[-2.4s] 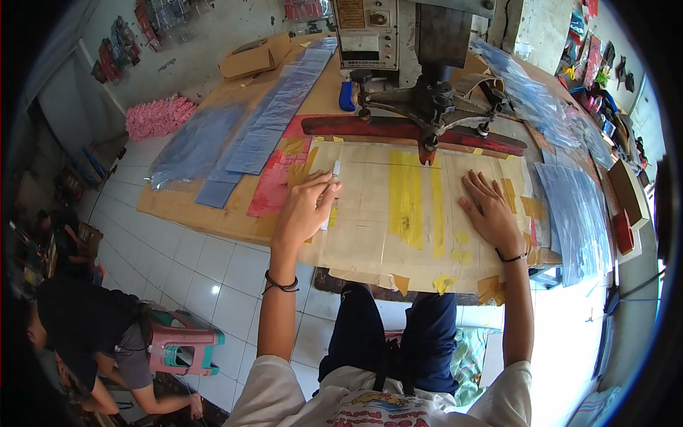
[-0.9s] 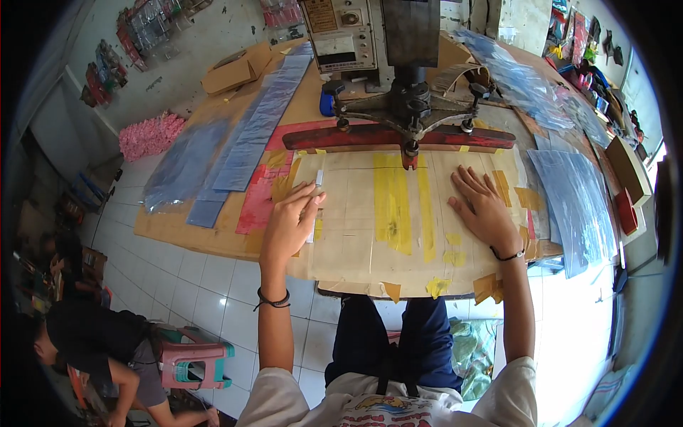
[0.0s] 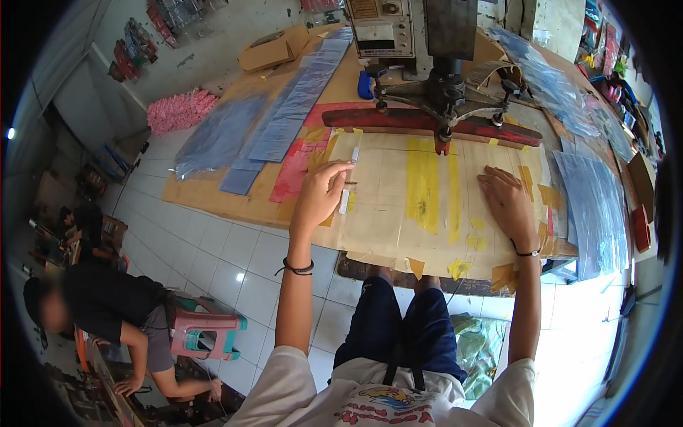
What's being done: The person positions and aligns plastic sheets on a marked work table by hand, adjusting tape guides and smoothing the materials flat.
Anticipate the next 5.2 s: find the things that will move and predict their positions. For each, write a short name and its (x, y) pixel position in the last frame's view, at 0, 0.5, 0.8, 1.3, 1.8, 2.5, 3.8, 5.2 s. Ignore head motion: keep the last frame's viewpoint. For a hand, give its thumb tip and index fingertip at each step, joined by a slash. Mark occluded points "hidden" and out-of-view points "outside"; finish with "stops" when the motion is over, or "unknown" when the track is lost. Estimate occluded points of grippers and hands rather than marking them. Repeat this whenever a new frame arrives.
clear plastic sheet: (425, 200) (426, 198) (426, 198) (426, 198) (426, 199) (426, 198) (427, 199) (426, 231)
left hand: (343, 173)/(351, 165) (342, 177)/(354, 175) (341, 176)/(354, 175) (342, 178)/(355, 175) (341, 176)/(354, 175) (342, 176)/(354, 176) (343, 176)/(355, 174) (361, 187)/(358, 179)
right hand: (488, 187)/(484, 178) (487, 188)/(484, 181) (488, 189)/(484, 181) (488, 190)/(484, 181) (489, 190)/(485, 180) (489, 191)/(484, 181) (490, 195)/(486, 182) (480, 220)/(479, 201)

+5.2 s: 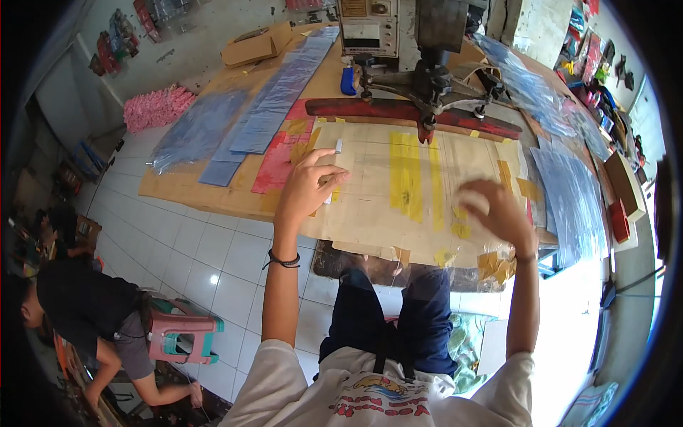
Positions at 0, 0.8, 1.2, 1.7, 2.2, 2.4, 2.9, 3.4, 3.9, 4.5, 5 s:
clear plastic sheet: (411, 219) (439, 209) (441, 211) (443, 208) (437, 211) (436, 214) (421, 217) (218, 199) (190, 125) (198, 123) (195, 131)
left hand: (346, 176)/(342, 169) (426, 205)/(418, 160) (424, 203)/(415, 177) (376, 162)/(373, 138) (355, 173)/(352, 139) (358, 175)/(359, 146) (429, 190)/(425, 167) (203, 175)/(206, 175) (181, 139)/(183, 136) (198, 129)/(194, 122) (169, 133)/(172, 132)
right hand: (464, 208)/(462, 191) (471, 186)/(475, 170) (471, 191)/(473, 184) (507, 161)/(506, 152) (499, 165)/(498, 155) (503, 164)/(495, 155) (505, 167)/(499, 154) (478, 180)/(475, 173) stops

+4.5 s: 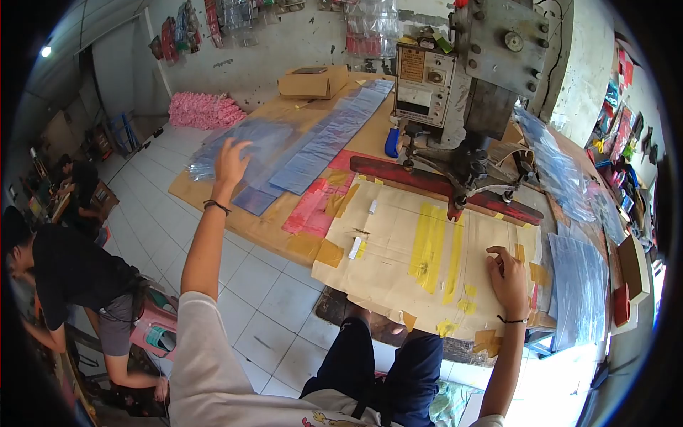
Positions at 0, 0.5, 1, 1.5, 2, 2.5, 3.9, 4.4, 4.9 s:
clear plastic sheet: (245, 147) (239, 151) (246, 148) (249, 145) (298, 147) hidden hidden hidden hidden
clear plastic sheet: hidden hidden hidden (578, 280) (586, 289) (583, 286) (522, 303) (443, 293) (435, 273)
left hand: (243, 152)/(242, 143) (214, 145)/(217, 144) (220, 155)/(205, 145) (206, 148)/(197, 145) (418, 235)/(424, 232) (532, 290)/(528, 286) (429, 278)/(431, 244) (384, 245)/(382, 242) (381, 216)/(381, 215)
right hand: (492, 261)/(491, 254) (491, 260)/(491, 255) (493, 257)/(491, 254) (497, 257)/(493, 251) (550, 261)/(559, 253) (552, 254)/(561, 253) (606, 251)/(602, 237) (499, 269)/(496, 264) (489, 235)/(487, 233)

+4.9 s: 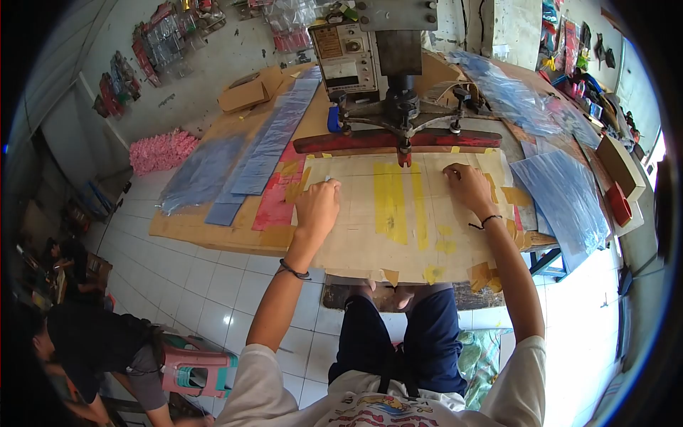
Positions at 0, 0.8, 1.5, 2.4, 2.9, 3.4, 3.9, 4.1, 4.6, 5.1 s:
left hand: (335, 188)/(336, 187) (328, 188)/(326, 181) (332, 195)/(329, 188) (333, 191)/(329, 187) (332, 195)/(326, 186) (365, 188)/(352, 165) (359, 178)/(345, 156) (358, 178)/(345, 157) (357, 177)/(342, 156) (327, 178)/(330, 171)
right hand: (449, 173)/(447, 172) (447, 178)/(447, 172) (448, 176)/(446, 172) (450, 178)/(451, 172) (450, 178)/(451, 176) (447, 181)/(446, 174) (430, 183)/(436, 164) (428, 180)/(434, 162) (427, 175)/(435, 157) (438, 179)/(443, 166)

